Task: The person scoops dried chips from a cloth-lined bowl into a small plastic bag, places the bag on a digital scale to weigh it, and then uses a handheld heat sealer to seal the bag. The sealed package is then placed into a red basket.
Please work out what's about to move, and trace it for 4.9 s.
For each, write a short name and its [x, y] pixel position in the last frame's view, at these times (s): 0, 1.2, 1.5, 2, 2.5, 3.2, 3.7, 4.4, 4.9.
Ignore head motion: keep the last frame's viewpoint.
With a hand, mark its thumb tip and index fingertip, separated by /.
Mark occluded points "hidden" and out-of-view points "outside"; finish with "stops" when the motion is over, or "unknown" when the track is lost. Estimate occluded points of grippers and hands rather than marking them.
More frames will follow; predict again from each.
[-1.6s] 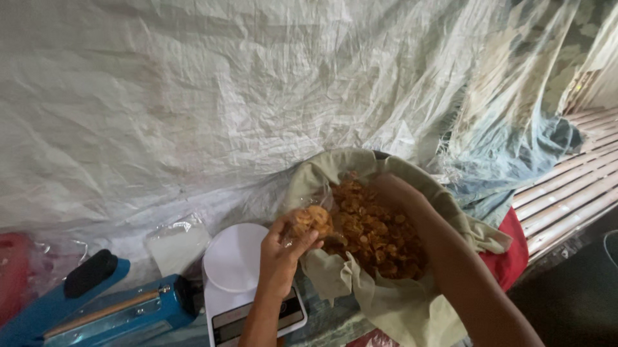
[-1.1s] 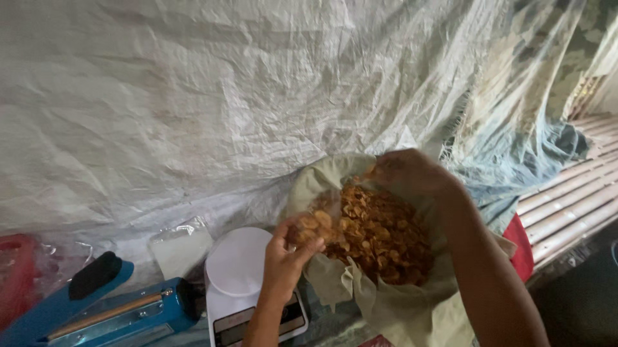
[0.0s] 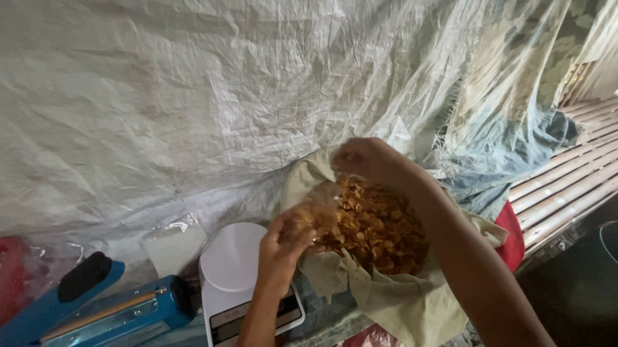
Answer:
small clear plastic bag of chips: [315, 215] [303, 215] [304, 213] [301, 213] [310, 216] [310, 217] [291, 213] [293, 215] [304, 217]
left hand: [311, 232]/[303, 214] [300, 226]/[294, 209] [301, 224]/[294, 208] [300, 225]/[292, 208] [306, 228]/[296, 207] [306, 230]/[292, 206] [290, 220]/[280, 202] [293, 222]/[282, 205] [303, 227]/[291, 209]
right hand: [342, 177]/[338, 170] [361, 209]/[352, 190] [367, 193]/[355, 189] [360, 211]/[361, 208] [355, 162]/[355, 157] [324, 202]/[323, 197] [337, 234]/[320, 220] [336, 216]/[331, 214] [346, 168]/[348, 167]

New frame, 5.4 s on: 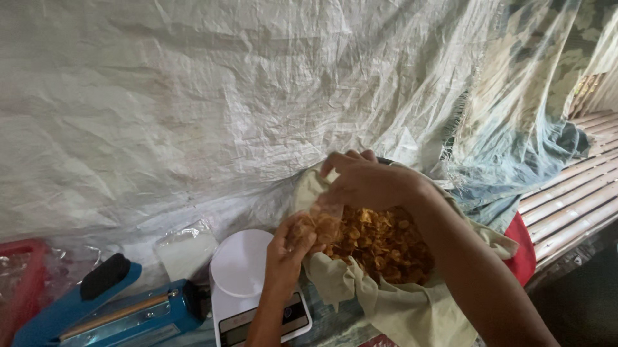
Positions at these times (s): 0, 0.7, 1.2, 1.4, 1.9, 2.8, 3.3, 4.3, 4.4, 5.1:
small clear plastic bag of chips: [318, 226] [314, 221] [315, 220] [316, 221] [322, 221] [313, 221] [301, 217] [303, 217] [306, 218] [315, 223]
left hand: [312, 233]/[306, 214] [305, 229]/[298, 210] [306, 228]/[298, 210] [307, 228]/[300, 211] [310, 230]/[301, 211] [310, 237]/[302, 216] [301, 232]/[293, 216] [304, 230]/[296, 215] stops
right hand: [325, 202]/[326, 205] [365, 206]/[370, 204] [378, 201]/[379, 203] [365, 207]/[371, 205] [359, 172]/[357, 171] [315, 196]/[308, 187] [335, 250]/[320, 233] [356, 199]/[357, 199] [360, 189]/[362, 190] [329, 213]/[323, 209]

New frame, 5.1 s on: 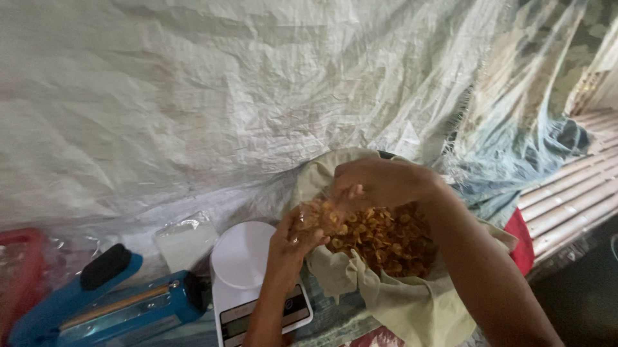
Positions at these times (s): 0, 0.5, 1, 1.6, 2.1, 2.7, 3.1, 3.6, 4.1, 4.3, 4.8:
small clear plastic bag of chips: [318, 216] [309, 211] [310, 213] [313, 212] [315, 214] [312, 212] [309, 212] [316, 217] [323, 217] [309, 211] [266, 210]
left hand: [320, 230]/[303, 208] [312, 223]/[303, 206] [312, 224]/[302, 206] [315, 225]/[307, 207] [316, 225]/[309, 208] [313, 225]/[304, 207] [311, 224]/[301, 208] [317, 229]/[303, 209] [314, 230]/[310, 213] [298, 226]/[288, 206] [205, 236]/[187, 219]
right hand: [333, 206]/[327, 202] [390, 238]/[379, 230] [385, 204]/[364, 197] [374, 224]/[366, 214] [360, 212]/[358, 182] [367, 199]/[367, 192] [363, 199]/[364, 199] [356, 171]/[345, 168] [330, 199]/[330, 192] [315, 193]/[317, 188] [264, 196]/[267, 192]

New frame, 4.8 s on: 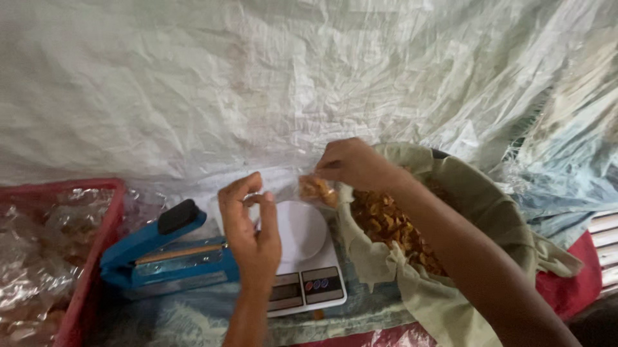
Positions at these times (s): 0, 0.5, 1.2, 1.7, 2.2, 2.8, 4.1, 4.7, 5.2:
small clear plastic bag of chips: [318, 188] [289, 226] [290, 229] [286, 228] [293, 231] stops
left hand: [269, 197]/[257, 180] [259, 209]/[257, 194] [259, 214]/[258, 201] [282, 224]/[268, 194] [270, 222]/[261, 197] [271, 221]/[265, 199] stops
right hand: [318, 174]/[320, 172] [308, 244]/[296, 240] [311, 230]/[307, 218] [303, 240]/[297, 224] [314, 243]/[310, 237] [311, 243]/[309, 235] [312, 241]/[304, 225] [384, 196]/[385, 192] [342, 218]/[333, 222]

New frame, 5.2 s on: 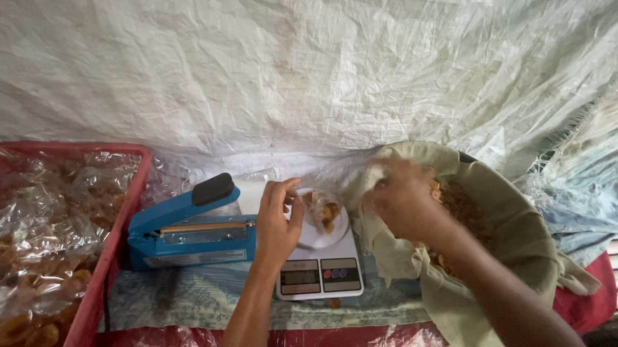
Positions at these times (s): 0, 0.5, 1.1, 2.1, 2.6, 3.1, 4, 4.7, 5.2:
left hand: [299, 201]/[300, 181] [300, 200]/[299, 182] [298, 199]/[298, 181] [296, 198]/[298, 177] [317, 233]/[324, 228] [314, 207]/[306, 201] [323, 223]/[308, 198] [331, 226]/[320, 204] [313, 210]/[317, 207]
right hand: [371, 206]/[361, 210] [333, 225]/[337, 215] [353, 215]/[340, 219] [389, 188]/[382, 191] [352, 220]/[335, 218] [359, 196]/[358, 191] [334, 205]/[329, 180] [340, 216]/[333, 196] [341, 190]/[329, 191]

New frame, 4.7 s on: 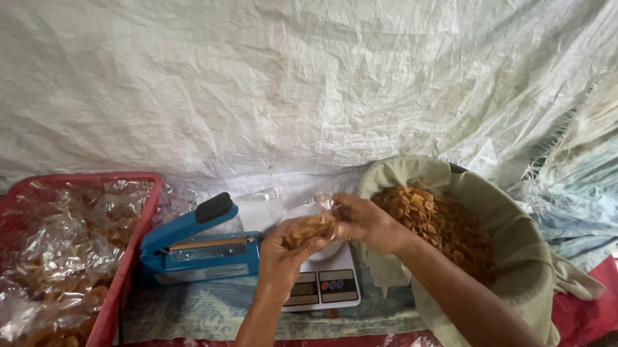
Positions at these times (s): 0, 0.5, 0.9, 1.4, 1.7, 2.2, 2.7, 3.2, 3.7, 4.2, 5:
small clear plastic bag of chips: [311, 227] [322, 237] [318, 242] [318, 241] [323, 242] [312, 241] [316, 230] [294, 232] [227, 230] [208, 242] [204, 247]
left hand: [322, 240]/[314, 220] [308, 226]/[312, 223] [301, 225]/[302, 223] [293, 222]/[298, 218] [298, 227]/[298, 222] [282, 222]/[283, 218] [295, 219]/[272, 189] [280, 236]/[275, 217] [233, 250]/[194, 241] [221, 257]/[176, 256] [215, 262]/[175, 258]
right hand: [331, 231]/[325, 212] [333, 206]/[322, 207] [332, 214]/[330, 213] [332, 210]/[329, 213] [336, 199]/[331, 202] [348, 222]/[337, 217] [334, 230]/[316, 226] [309, 220]/[295, 220] [227, 209]/[225, 207] [212, 218]/[209, 219] [169, 231]/[153, 223]

